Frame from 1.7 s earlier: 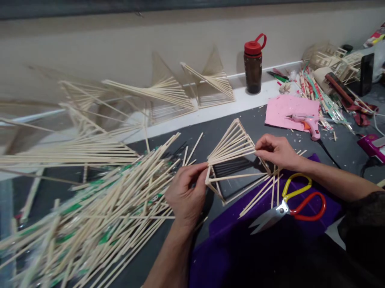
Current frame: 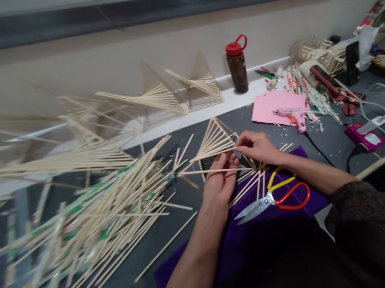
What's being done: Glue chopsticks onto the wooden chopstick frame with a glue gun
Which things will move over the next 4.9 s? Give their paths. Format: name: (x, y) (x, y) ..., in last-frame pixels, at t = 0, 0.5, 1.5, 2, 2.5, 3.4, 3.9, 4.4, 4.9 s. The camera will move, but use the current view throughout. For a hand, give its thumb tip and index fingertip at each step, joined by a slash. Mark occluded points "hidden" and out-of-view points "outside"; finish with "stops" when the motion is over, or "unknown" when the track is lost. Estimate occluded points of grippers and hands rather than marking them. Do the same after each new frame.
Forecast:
pink hot glue gun: (294, 116) (294, 116) (300, 103) (270, 144) (275, 151) (271, 151) (270, 152) (272, 151) (282, 141)
left hand: (229, 151)/(226, 151) (230, 147)/(225, 150) (230, 151)/(228, 154) (233, 152)/(231, 157) (232, 153)/(231, 156) (232, 153)/(230, 156) (232, 153)/(231, 156) (232, 153)/(231, 156) (227, 151)/(225, 154)
right hand: (236, 148)/(238, 149) (237, 150)/(239, 148) (298, 124)/(299, 117) (270, 162)/(268, 160) (273, 166)/(269, 162) (271, 166)/(260, 150) (270, 166)/(263, 151) (271, 165)/(266, 156) (282, 156)/(279, 155)

